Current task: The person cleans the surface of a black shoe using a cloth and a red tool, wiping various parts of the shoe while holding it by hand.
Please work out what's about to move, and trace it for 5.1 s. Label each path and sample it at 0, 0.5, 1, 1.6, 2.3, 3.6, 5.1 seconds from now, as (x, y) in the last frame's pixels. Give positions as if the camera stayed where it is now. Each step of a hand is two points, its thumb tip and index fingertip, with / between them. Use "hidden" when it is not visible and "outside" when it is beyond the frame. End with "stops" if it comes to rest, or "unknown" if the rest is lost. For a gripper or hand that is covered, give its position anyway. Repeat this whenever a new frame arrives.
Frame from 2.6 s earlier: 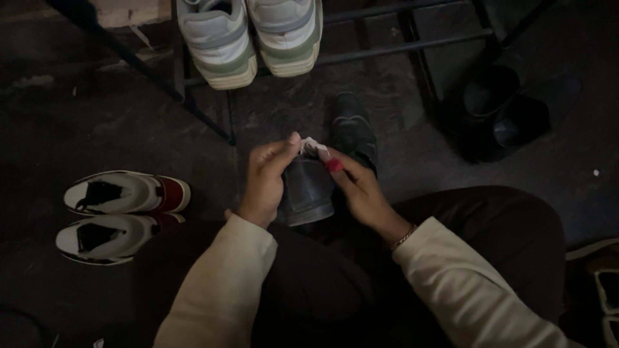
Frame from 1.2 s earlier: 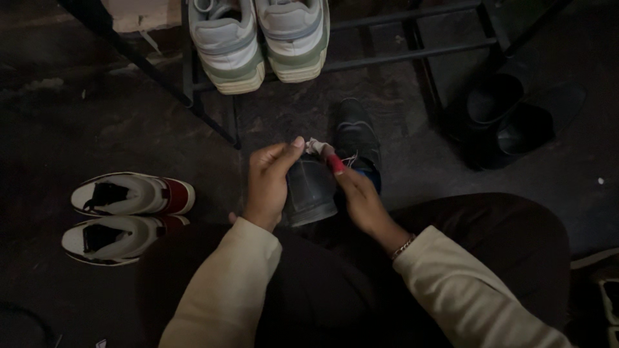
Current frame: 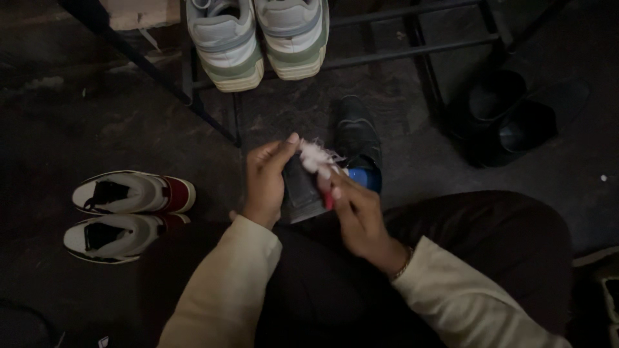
white and red cloth: (318, 164) (324, 153) (313, 172) (321, 157) (321, 159) (322, 152) (303, 186)
left hand: (292, 138)/(302, 156) (295, 140)/(301, 164) (296, 137)/(304, 160) (296, 139)/(309, 154) (295, 138)/(309, 160) (290, 137)/(298, 162) (292, 139)/(297, 168)
right hand: (338, 191)/(322, 168) (339, 173)/(328, 164) (330, 198)/(317, 172) (338, 179)/(319, 164) (340, 182)/(322, 160) (337, 172)/(321, 159) (308, 221)/(300, 200)

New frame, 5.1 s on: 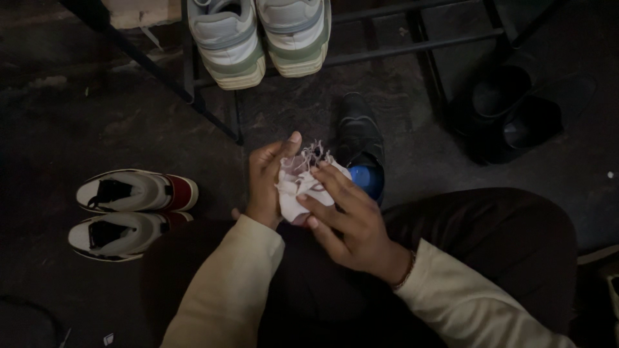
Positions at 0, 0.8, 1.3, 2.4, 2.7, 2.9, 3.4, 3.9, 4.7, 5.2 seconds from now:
black leather shoe: (302, 189) (304, 193) (314, 187) (292, 154) (280, 148) (282, 151) (284, 142) (302, 124) (314, 151) (316, 155)
white and red cloth: (305, 184) (320, 165) (326, 149) (336, 146) (336, 146) (335, 148) (345, 141) (342, 142) (351, 146) (356, 148)
left hand: (294, 137)/(299, 166) (290, 139)/(306, 153) (298, 137)/(306, 158) (257, 133)/(271, 125) (240, 135)/(256, 129) (243, 136)/(257, 129) (246, 136)/(255, 123) (273, 132)/(275, 121) (326, 157)/(287, 126) (336, 168)/(305, 125)
right hand: (310, 220)/(302, 198) (333, 191)/(320, 171) (344, 167)/(334, 160) (343, 165)/(340, 147) (341, 165)/(343, 144) (341, 167)/(340, 145) (348, 165)/(351, 140) (341, 166)/(349, 136) (353, 166)/(352, 143) (356, 165)/(355, 145)

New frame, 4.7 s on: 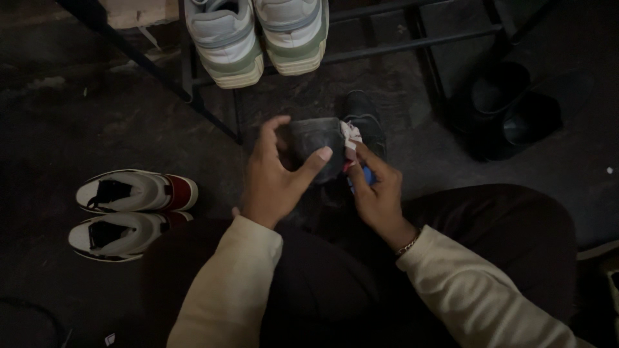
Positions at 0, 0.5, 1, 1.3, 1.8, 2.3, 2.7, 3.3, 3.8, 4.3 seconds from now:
black leather shoe: (313, 147) (315, 151) (315, 154) (315, 156) (315, 156) (322, 159) (312, 153) (286, 144) (283, 148) (291, 154)
white and red cloth: (350, 142) (355, 144) (347, 149) (344, 154) (335, 163) (349, 155) (371, 137) (376, 129) (370, 127) (355, 131)
left hand: (325, 153)/(286, 123) (335, 164)/(304, 121) (342, 190)/(305, 117) (341, 196)/(313, 121) (333, 193)/(320, 124) (344, 192)/(318, 129) (321, 176)/(292, 127) (292, 150)/(271, 126) (282, 138)/(249, 115) (290, 144)/(276, 147)
right hand: (352, 163)/(352, 139) (355, 161)/(354, 141) (349, 169)/(340, 148) (343, 170)/(335, 152) (330, 182)/(322, 167) (349, 167)/(345, 157) (374, 132)/(368, 128) (366, 133)/(373, 115) (366, 139)/(377, 115) (355, 139)/(357, 126)

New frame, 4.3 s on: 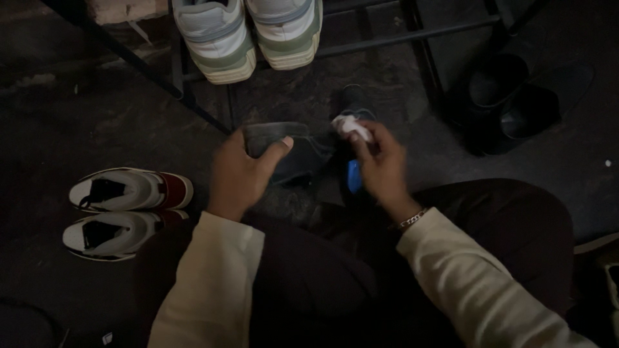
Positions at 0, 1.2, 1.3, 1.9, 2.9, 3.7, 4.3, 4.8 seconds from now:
black leather shoe: (288, 152) (296, 161) (297, 161) (304, 159) (296, 161) (298, 153) (293, 138) (342, 162)
white and red cloth: (353, 129) (330, 148) (333, 148) (347, 141) (327, 147) (343, 140) (354, 174) (372, 202)
left hand: (287, 142)/(273, 146) (302, 145)/(278, 132) (300, 146)/(278, 134) (298, 144)/(277, 135) (300, 141)/(279, 132) (295, 136)/(269, 126) (244, 123)/(246, 113) (319, 207)/(309, 156)
right hand: (353, 137)/(355, 124) (336, 166)/(325, 146) (340, 164)/(328, 146) (355, 150)/(346, 139) (333, 164)/(318, 148) (348, 152)/(345, 148) (362, 132)/(348, 159) (360, 139)/(354, 119)

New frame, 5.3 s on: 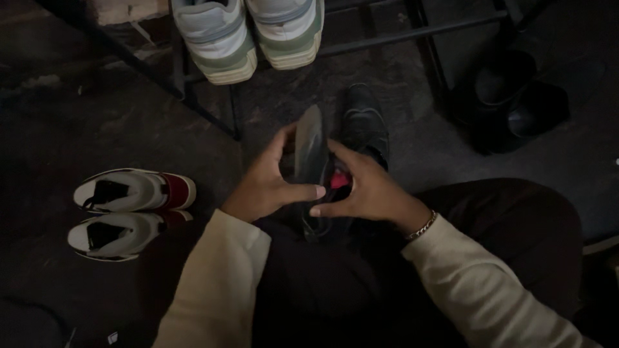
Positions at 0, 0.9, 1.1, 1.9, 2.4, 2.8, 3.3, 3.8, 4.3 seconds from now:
black leather shoe: (312, 164) (327, 158) (328, 158) (332, 152) stops
white and red cloth: (339, 181) (343, 123) (345, 123) (345, 117) (345, 124) (346, 131) (359, 129) (354, 128) (353, 131)
left hand: (323, 192)/(308, 122) (337, 193)/(310, 125) (340, 193)/(312, 122) (343, 190)/(313, 117) (341, 189)/(311, 118) (338, 189)/(307, 118) (340, 193)/(309, 120) stops
right hand: (318, 215)/(317, 140) (348, 151)/(336, 140) (353, 146)/(332, 143) (364, 150)/(332, 149) (365, 137)/(335, 149) (411, 145)/(343, 118) (360, 151)/(323, 153) (382, 160)/(337, 136) (374, 164)/(339, 134)

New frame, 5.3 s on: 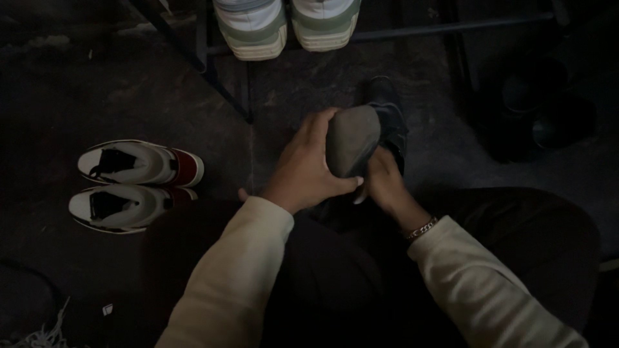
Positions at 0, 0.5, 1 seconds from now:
white and red cloth: (362, 194) (384, 126) (365, 198)
right hand: (369, 150)/(350, 148) (403, 136)/(377, 160) (371, 158)/(356, 158)

